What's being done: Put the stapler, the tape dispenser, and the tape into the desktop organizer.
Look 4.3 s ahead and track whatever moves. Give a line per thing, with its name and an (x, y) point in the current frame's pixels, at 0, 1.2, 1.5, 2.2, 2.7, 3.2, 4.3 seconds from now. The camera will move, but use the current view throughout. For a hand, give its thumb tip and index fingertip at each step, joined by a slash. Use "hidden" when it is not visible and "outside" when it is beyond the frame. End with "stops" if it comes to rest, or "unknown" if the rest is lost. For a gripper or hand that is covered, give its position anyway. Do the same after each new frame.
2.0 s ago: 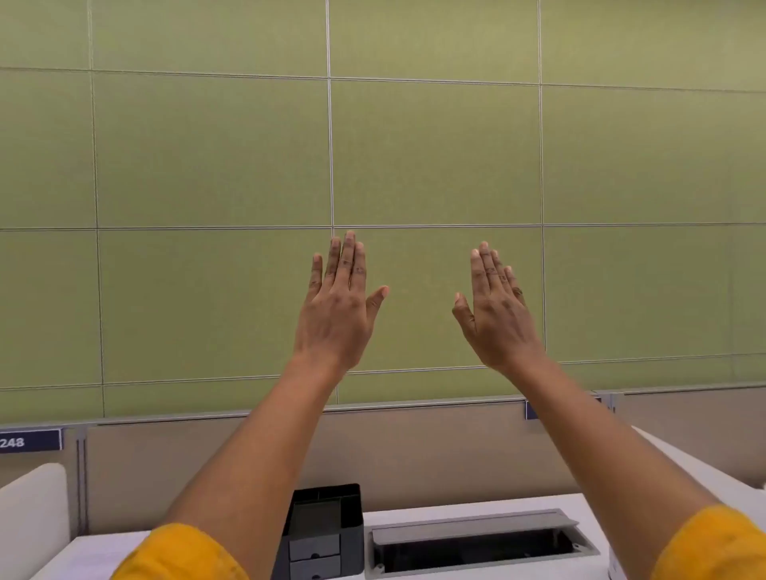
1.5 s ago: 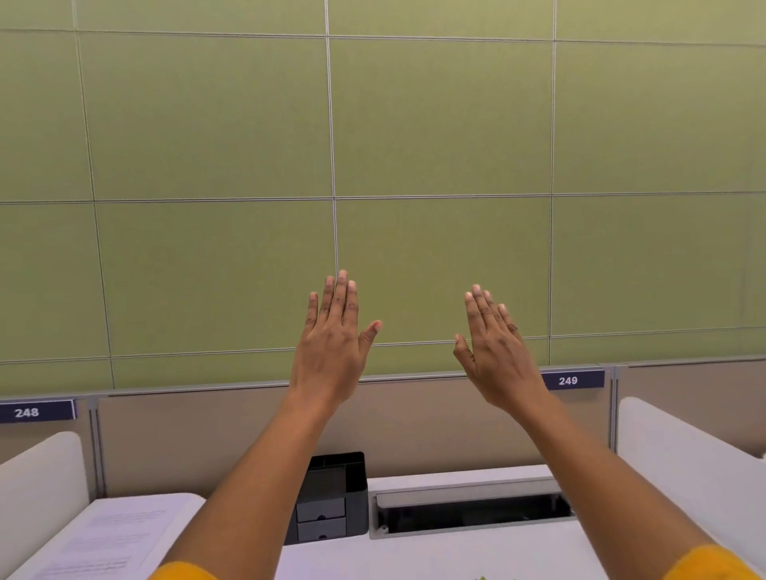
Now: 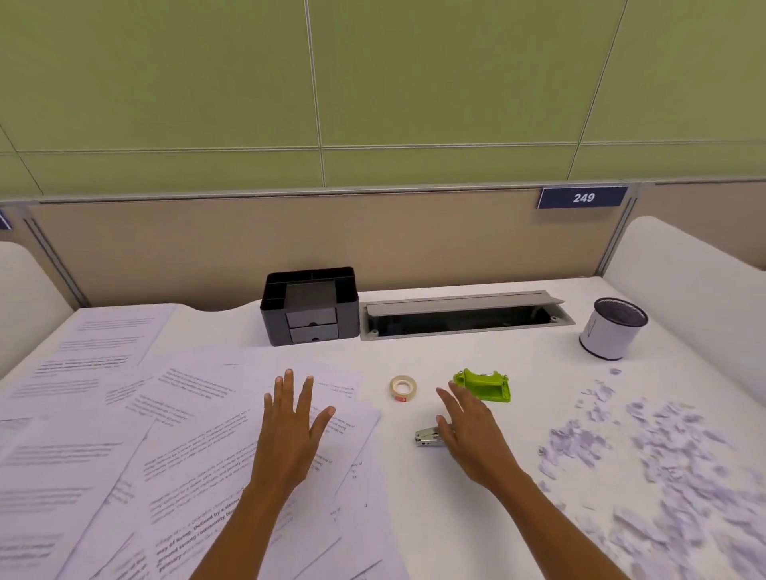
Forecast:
small silver and blue stapler: (431, 438) (431, 438) (442, 437) (405, 401) (332, 321) (266, 276) (271, 294)
left hand: (332, 413)/(307, 372) (332, 446)/(308, 430) (328, 447)/(308, 433) (310, 426)/(298, 446) (260, 394)/(251, 415) (252, 396)/(249, 399) (254, 400)/(250, 399)
right hand: (439, 413)/(440, 385) (430, 453)/(451, 408) (454, 456)/(451, 421) (413, 410)/(426, 377) (347, 333)/(360, 307) (275, 278)/(290, 261) (271, 301)/(274, 291)

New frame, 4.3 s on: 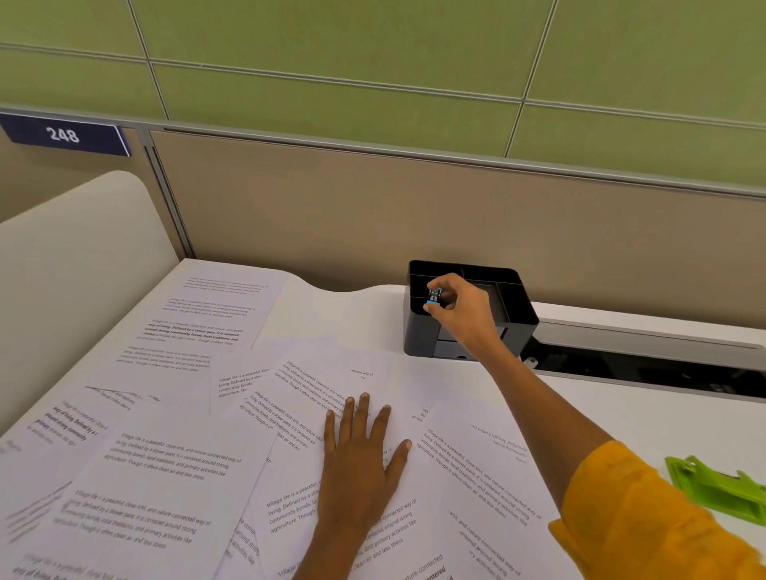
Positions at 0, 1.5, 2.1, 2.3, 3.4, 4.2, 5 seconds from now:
green tape dispenser: (718, 488) (718, 488) (718, 488) (718, 488) (727, 472) (571, 303) (531, 298)
left hand: (403, 437)/(384, 423) (404, 437)/(384, 420) (423, 452)/(396, 438) (450, 474)/(416, 456) (470, 471)/(431, 438) (437, 452)/(411, 416) (430, 450)/(409, 419)
right hand: (427, 303)/(430, 290) (434, 309)/(428, 302) (548, 382)/(539, 374) (623, 425)/(612, 418) (725, 434)/(752, 462) (570, 271)/(589, 274) (522, 276)/(542, 272)

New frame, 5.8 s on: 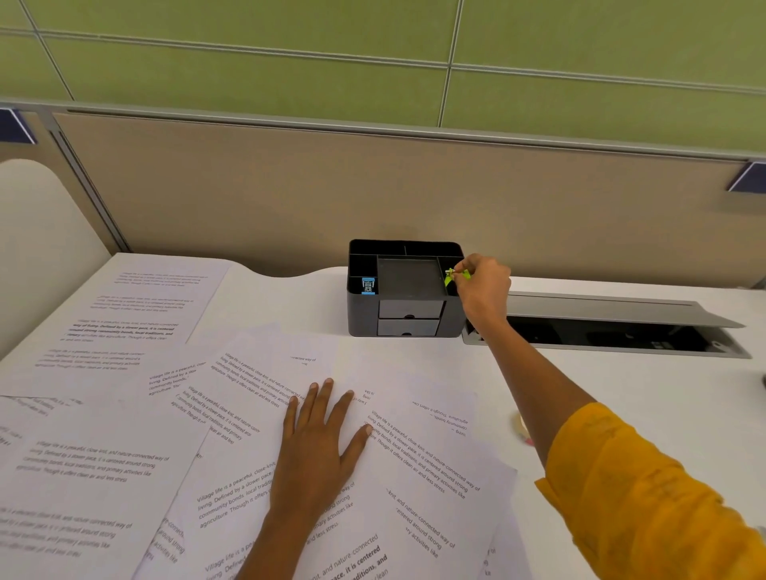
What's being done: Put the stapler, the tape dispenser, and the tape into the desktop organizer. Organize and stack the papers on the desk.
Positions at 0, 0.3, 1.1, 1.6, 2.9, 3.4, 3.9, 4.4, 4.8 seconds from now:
roll of tape: (523, 427) (523, 427) (523, 427) (533, 421) (410, 270) stops
left hand: (366, 423)/(349, 395) (366, 423)/(349, 397) (366, 424)/(347, 400) (367, 436)/(348, 396) (365, 426)/(345, 398) (364, 425)/(346, 399) (363, 444)/(347, 382) (264, 549)/(257, 452) outside/(185, 541)
right hand: (458, 271)/(459, 266) (459, 273)/(464, 268) (499, 318)/(502, 312) (523, 436)/(524, 404) (402, 280)/(416, 251) (403, 283)/(416, 251) (424, 341)/(433, 312) (380, 528)/(416, 478) outside/(438, 577)

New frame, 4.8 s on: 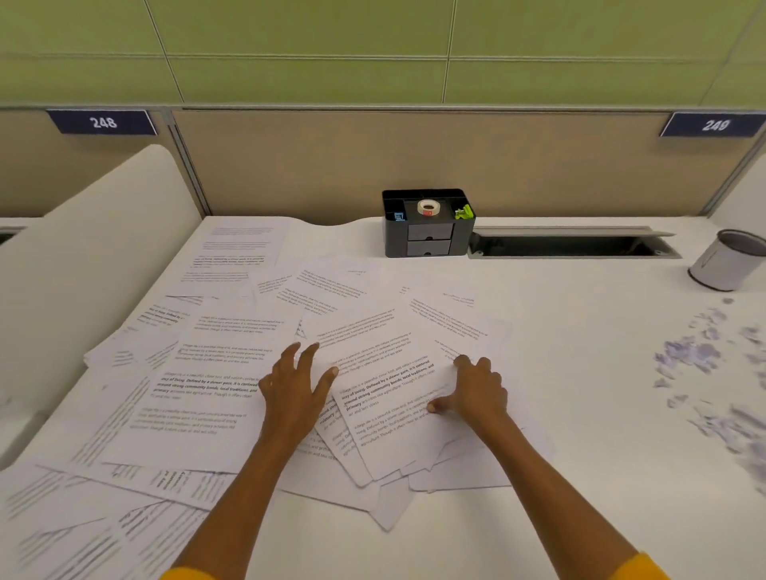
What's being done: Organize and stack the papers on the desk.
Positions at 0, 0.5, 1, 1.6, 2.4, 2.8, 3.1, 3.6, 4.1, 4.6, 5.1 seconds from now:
printed sheet of paper: (381, 389) (411, 347) (371, 361) (303, 361) (321, 366) (329, 369) (331, 372) (328, 379) (328, 389) hidden hidden
printed sheet of paper: (445, 347) (445, 347) (445, 347) (434, 367) (431, 372) (463, 323) (467, 309) (461, 315) (410, 343) (364, 385) (309, 358)
printed sheet of paper: hidden hidden hidden hidden hidden (440, 421) (440, 421) (440, 421) (440, 421) (440, 421) (431, 365)
left hand: (334, 365)/(314, 342) (332, 361)/(318, 354) (333, 355)/(331, 338) (270, 373)/(264, 356) (274, 356)/(272, 342) (278, 355)/(278, 341) (278, 355)/(278, 341) (284, 361)/(284, 345) (307, 346)/(319, 343) (323, 364)/(318, 349) (266, 360)/(261, 347)
right hand: (428, 405)/(460, 363) (486, 368)/(488, 362) (467, 377)/(468, 372) (455, 399)/(451, 394) (472, 381)/(489, 364) (515, 327)/(523, 323) (521, 322)/(527, 316) (516, 328)/(521, 323) (464, 348)/(468, 343) (414, 367)/(421, 364) (444, 391)/(489, 357)

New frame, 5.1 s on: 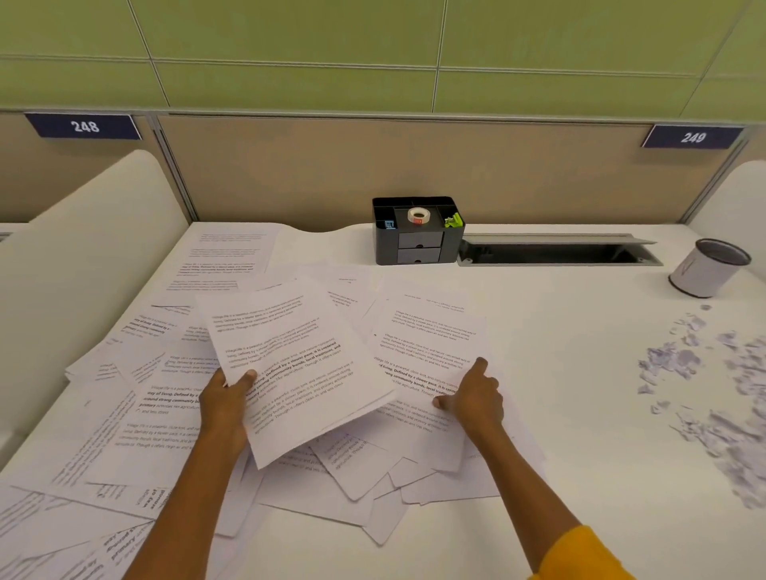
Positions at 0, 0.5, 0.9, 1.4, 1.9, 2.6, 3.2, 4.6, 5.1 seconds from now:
printed sheet of paper: (299, 368) (320, 391) (318, 395) hidden hidden hidden hidden hidden hidden
printed sheet of paper: (423, 377) (448, 342) (443, 344) (348, 397) (303, 368) (274, 367) (291, 372) hidden hidden
printed sheet of paper: (357, 460) (357, 460) (357, 460) (357, 460) (391, 389) (381, 397) (431, 382) (345, 378) (328, 373)
printed sheet of paper: hidden hidden hidden hidden hidden hidden hidden (435, 363) (433, 387)
left hand: (256, 373)/(250, 360) (278, 381)/(274, 365) (280, 383)/(276, 366) (305, 376)/(301, 373) (260, 368)/(245, 351) (232, 377)/(220, 363) (248, 376)/(238, 359) (298, 355)/(301, 356) (289, 369)/(282, 355)
right hand: (435, 402)/(479, 367) (495, 345)/(496, 340) (483, 354)/(489, 350) (394, 377)/(397, 372) (405, 396)/(437, 368) (390, 412)/(425, 365) (477, 345)/(481, 342) (396, 384)/(405, 377) (451, 379)/(487, 361)

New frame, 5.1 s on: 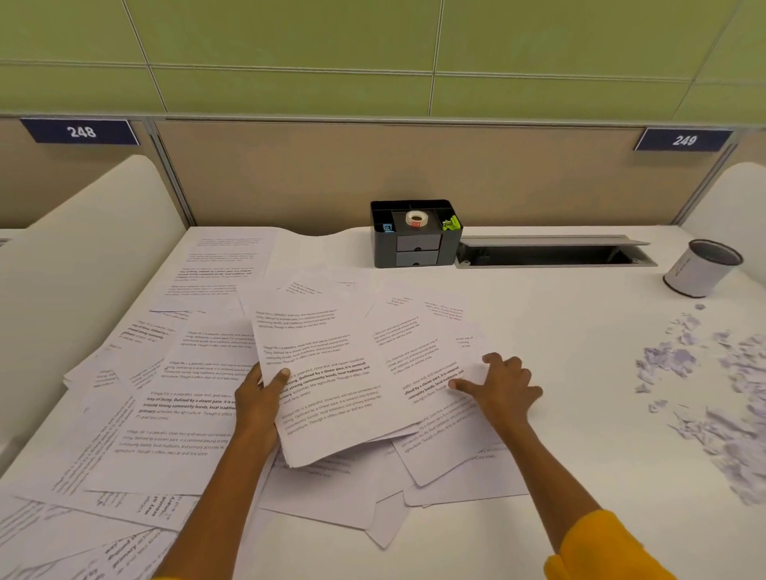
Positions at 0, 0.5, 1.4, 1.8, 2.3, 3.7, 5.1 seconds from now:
printed sheet of paper: (433, 389) (439, 375) (465, 315) (444, 315) (341, 391) (330, 382) hidden
printed sheet of paper: hidden hidden (430, 420) (430, 420) (430, 420) (478, 319) (336, 379)
left hand: (290, 373)/(283, 359) (277, 376)/(272, 362) (287, 382)/(282, 368) (291, 381)/(287, 367) (296, 370)/(298, 365) (286, 381)/(279, 363) (291, 377)/(283, 361)
right hand: (451, 381)/(487, 362) (486, 364)/(490, 368) (508, 343)/(515, 346) (479, 350)/(483, 349) (387, 391)/(392, 393) (530, 343)/(533, 343) (492, 394)/(518, 374)

